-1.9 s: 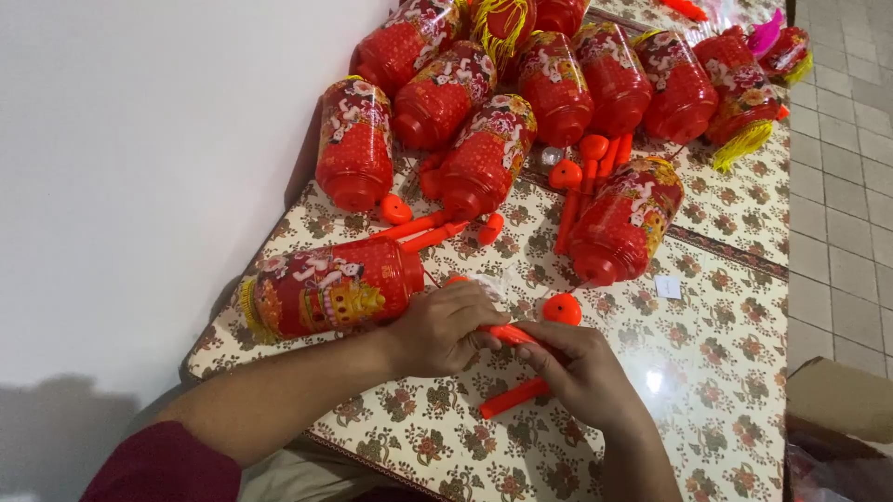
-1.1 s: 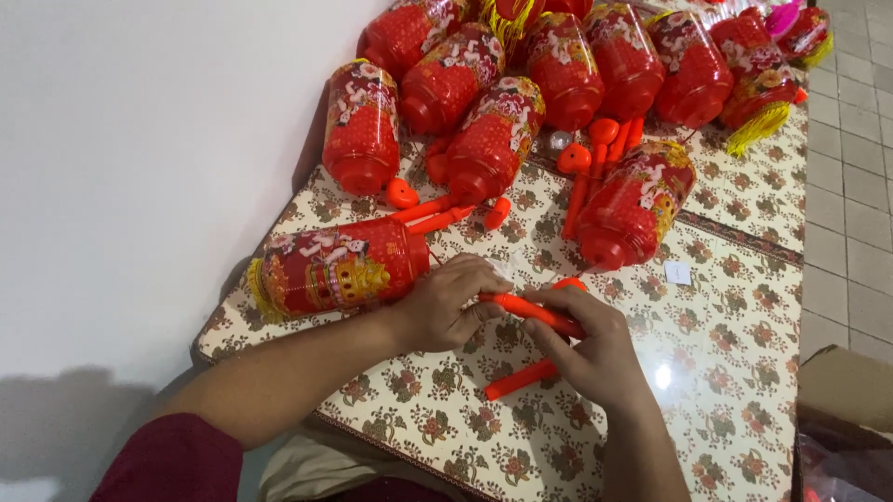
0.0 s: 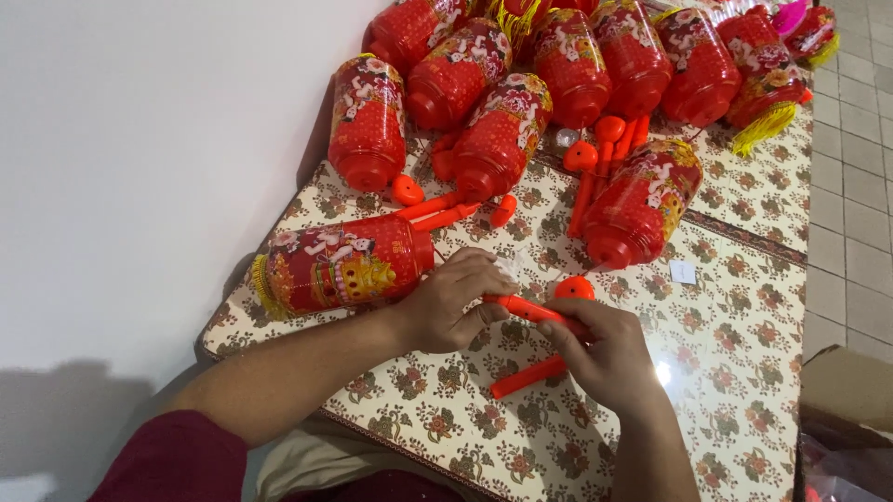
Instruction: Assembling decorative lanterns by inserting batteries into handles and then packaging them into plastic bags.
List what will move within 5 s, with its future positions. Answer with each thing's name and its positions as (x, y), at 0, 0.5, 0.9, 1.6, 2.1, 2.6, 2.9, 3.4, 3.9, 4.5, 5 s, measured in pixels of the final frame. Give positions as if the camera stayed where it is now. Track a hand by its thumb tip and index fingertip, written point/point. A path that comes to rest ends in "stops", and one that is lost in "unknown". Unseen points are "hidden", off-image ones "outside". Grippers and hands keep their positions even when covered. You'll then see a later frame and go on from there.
orange plastic handle tube: (546, 317) (547, 315) (547, 311) (550, 310) (551, 310) (550, 310) (552, 303) (578, 293) (572, 295) (573, 295) (556, 301)
orange pointed handle cap: (494, 298) (498, 291) (504, 286) (496, 289) (496, 289) (493, 290) (489, 287) (485, 280) (500, 311) (508, 291) (508, 291)
blue and silver battery: hidden hidden hidden hidden hidden hidden hidden (526, 279) (520, 281) (521, 281) (500, 292)
left hand: (505, 312)/(512, 295) (508, 304)/(506, 293) (507, 300)/(504, 290) (505, 298)/(504, 287) (506, 300)/(504, 289) (506, 303)/(505, 288) (501, 296)/(501, 280) (503, 289)/(502, 276) (509, 325)/(508, 308) (512, 322)/(514, 291) (477, 255)/(525, 270)
right hand: (543, 325)/(539, 306) (528, 319)/(529, 301) (529, 314)/(532, 292) (531, 312)/(536, 290) (536, 305)/(537, 292) (549, 304)/(545, 294) (542, 309)/(552, 286) (576, 303)/(592, 284) (568, 304)/(586, 286) (568, 304)/(586, 286) (545, 311)/(565, 282)

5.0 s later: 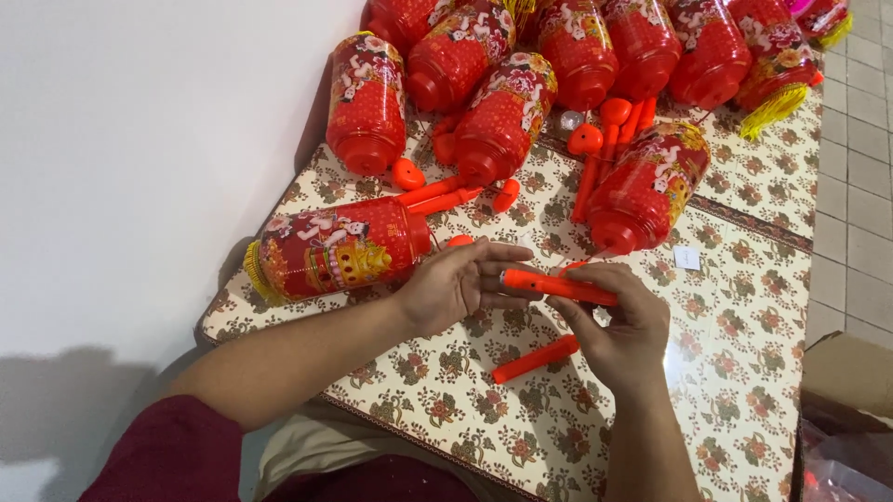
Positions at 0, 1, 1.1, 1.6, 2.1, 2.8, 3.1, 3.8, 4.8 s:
orange plastic handle tube: (561, 287) (567, 286) (564, 286) (560, 291) (570, 288) (571, 286) (574, 286) (574, 283) (582, 268)
left hand: (481, 241)/(529, 256) (505, 285)/(535, 277) (505, 284)/(535, 277) (510, 288)/(530, 286) (518, 293)/(534, 288) (513, 282)/(532, 279) (514, 280)/(532, 278) (511, 282)/(531, 275) (504, 272)/(531, 264)
right hand: (550, 297)/(570, 268) (563, 299)/(596, 259) (561, 297)/(591, 259) (558, 298)/(586, 274) (574, 296)/(599, 269) (583, 296)/(593, 271) (593, 292)/(598, 272) (590, 293)/(600, 271) (612, 271)/(612, 258)

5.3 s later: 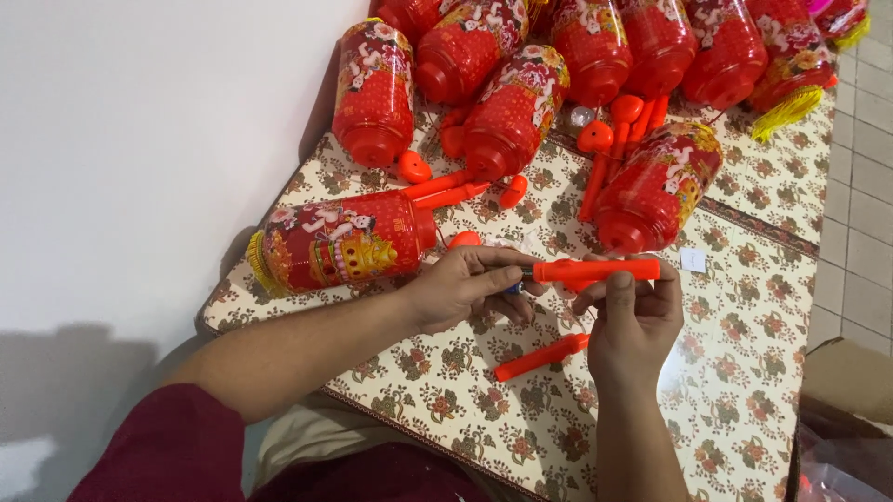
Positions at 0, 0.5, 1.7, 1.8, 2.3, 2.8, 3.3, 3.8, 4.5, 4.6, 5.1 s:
orange plastic handle tube: (596, 269) (604, 271) (588, 291) (581, 296) (566, 306) (577, 305) (585, 310) (575, 315) (572, 320) stops
blue and silver battery: (512, 289) (506, 284) (497, 281) (495, 286) (495, 281) (496, 277) (507, 269) (505, 285) (519, 293) (518, 290) (517, 286)
dark battery with orange end: (525, 272) (525, 268) (524, 262) (526, 269) (525, 285) (541, 275) (550, 279) (546, 285) (545, 299) (543, 297) (539, 291)
left hand: (518, 273)/(541, 264) (513, 268)/(534, 263) (511, 253)/(532, 259) (510, 256)/(529, 264) (521, 275)/(526, 284) (499, 285)/(527, 260) (515, 279)/(517, 264) (528, 295)/(531, 273) (524, 305)/(536, 280) (525, 307)/(537, 279) (526, 304)/(535, 270)
right hand: (623, 274)/(629, 259) (633, 276)/(638, 260) (591, 277)/(586, 259) (572, 284)/(564, 265) (526, 301)/(531, 284) (543, 289)/(545, 265) (556, 288)/(543, 277) (545, 300)/(547, 284) (529, 303)/(539, 295) stops

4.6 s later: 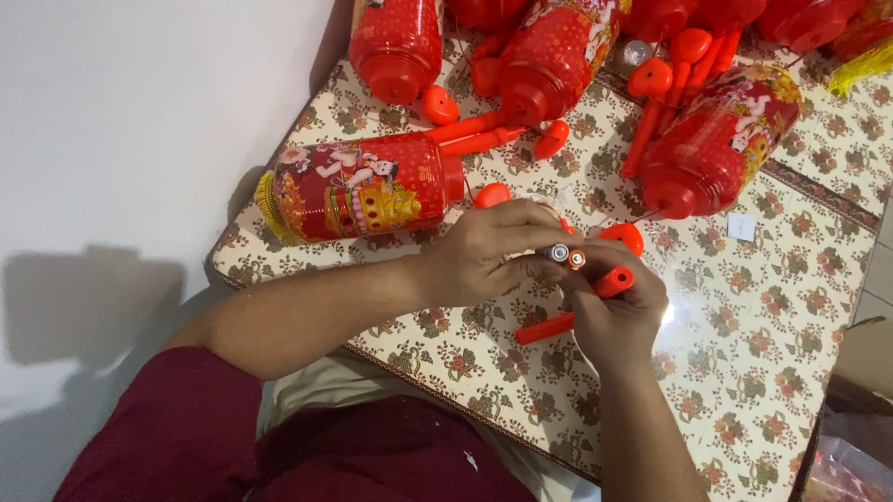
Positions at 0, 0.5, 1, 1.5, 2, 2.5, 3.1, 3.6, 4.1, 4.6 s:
orange plastic handle tube: (607, 286) (607, 288) (612, 291) (638, 296) (630, 296) (626, 302) (634, 301) stops
blue and silver battery: (555, 252) (555, 248) (555, 249) (545, 231) (551, 227) (556, 257) (559, 252) stops
dark battery with orange end: (576, 259) (574, 253) (572, 255) (594, 257) (579, 250) (568, 267) (569, 263) (569, 254) (568, 261) (577, 252)
left hand: (561, 272)/(579, 242) (563, 269)/(578, 231) (568, 268)/(580, 234) (564, 245)/(552, 224) (555, 233)/(575, 212) (565, 266)/(580, 245) (564, 264)/(578, 244) (562, 256)/(586, 235) stops
right hand: (558, 265)/(572, 254) (556, 264)/(571, 251) (556, 262)/(572, 252) (582, 252)/(597, 246) (580, 259)/(587, 241) (564, 266)/(574, 253) (564, 264)/(580, 257) (567, 258)/(576, 250) stops

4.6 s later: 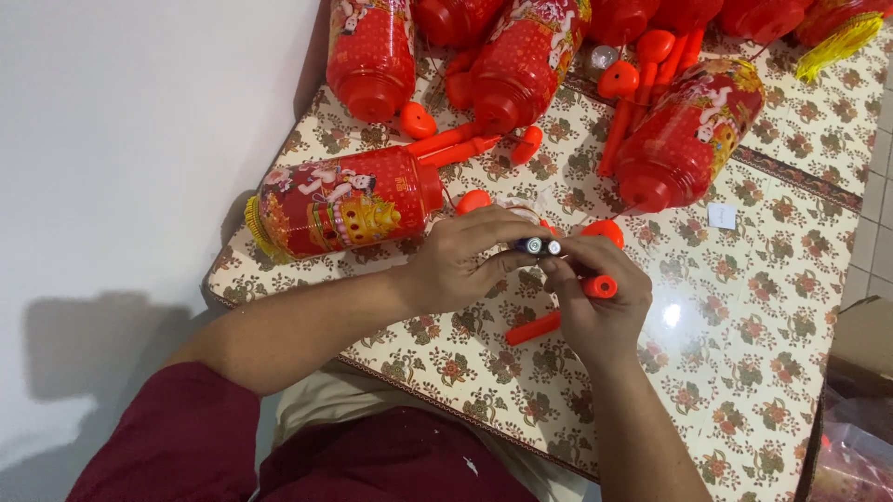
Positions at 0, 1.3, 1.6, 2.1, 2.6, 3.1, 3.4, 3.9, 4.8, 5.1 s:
orange plastic handle tube: (596, 287) (572, 275) (549, 272) (530, 279) (519, 286) stops
blue and silver battery: (529, 245) (520, 219) (520, 222) (520, 222) (525, 228) (525, 217) (541, 211) (541, 233) (534, 199) (532, 198)
dark battery with orange end: (551, 248) (539, 219) (540, 222) (540, 222) (547, 231) (548, 239) (589, 205) (579, 207) (548, 200) (546, 200)
left hand: (536, 255)/(548, 229) (525, 232)/(534, 205) (526, 233)/(534, 207) (526, 235)/(535, 208) (530, 237)/(542, 217) (523, 227)/(540, 203) (533, 216)/(551, 202) (528, 238)/(545, 234) (521, 208)/(549, 177) (530, 208)/(552, 170)
right hand: (549, 256)/(553, 243) (565, 238)/(583, 225) (536, 247)/(564, 233) (523, 291)/(540, 272) (516, 272)/(542, 244) (550, 252)/(566, 244) (592, 220)/(605, 184) (579, 226)/(581, 204) (546, 209)/(556, 196) (542, 209)/(551, 199)

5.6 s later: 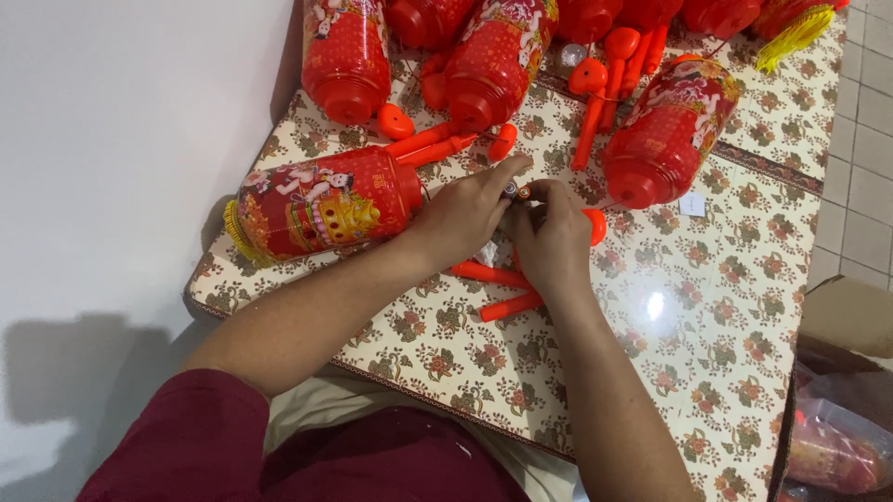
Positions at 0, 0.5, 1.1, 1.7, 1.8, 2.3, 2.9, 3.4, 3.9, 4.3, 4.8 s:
orange plastic handle tube: (491, 275) (491, 275) (491, 275) (491, 275) (491, 275) (509, 287) (498, 284) (540, 270) (548, 253) (576, 242) (560, 244)
orange pointed handle cap: (516, 259) (516, 259) (516, 259) (516, 259) (516, 259) (515, 259) (514, 259) (522, 222) (511, 224) (503, 224) (502, 223)
left hand: (504, 201)/(527, 158) (503, 199)/(526, 153) (504, 199)/(523, 152) (484, 200)/(506, 177) (490, 215)/(517, 207) (508, 262)/(527, 261) (499, 249)/(509, 251) (499, 227)/(523, 207) (505, 238)/(518, 214) (497, 236)/(512, 216) (499, 237)/(509, 216)
right hand: (524, 205)/(532, 196) (522, 206)/(532, 191) (519, 205)/(532, 187) (576, 223)/(562, 192) (571, 228)/(555, 208) (517, 300)/(519, 277) (520, 298)/(523, 272) (576, 274)/(574, 249) (587, 254)/(590, 236) (616, 240)/(623, 228) (600, 248)/(614, 237)

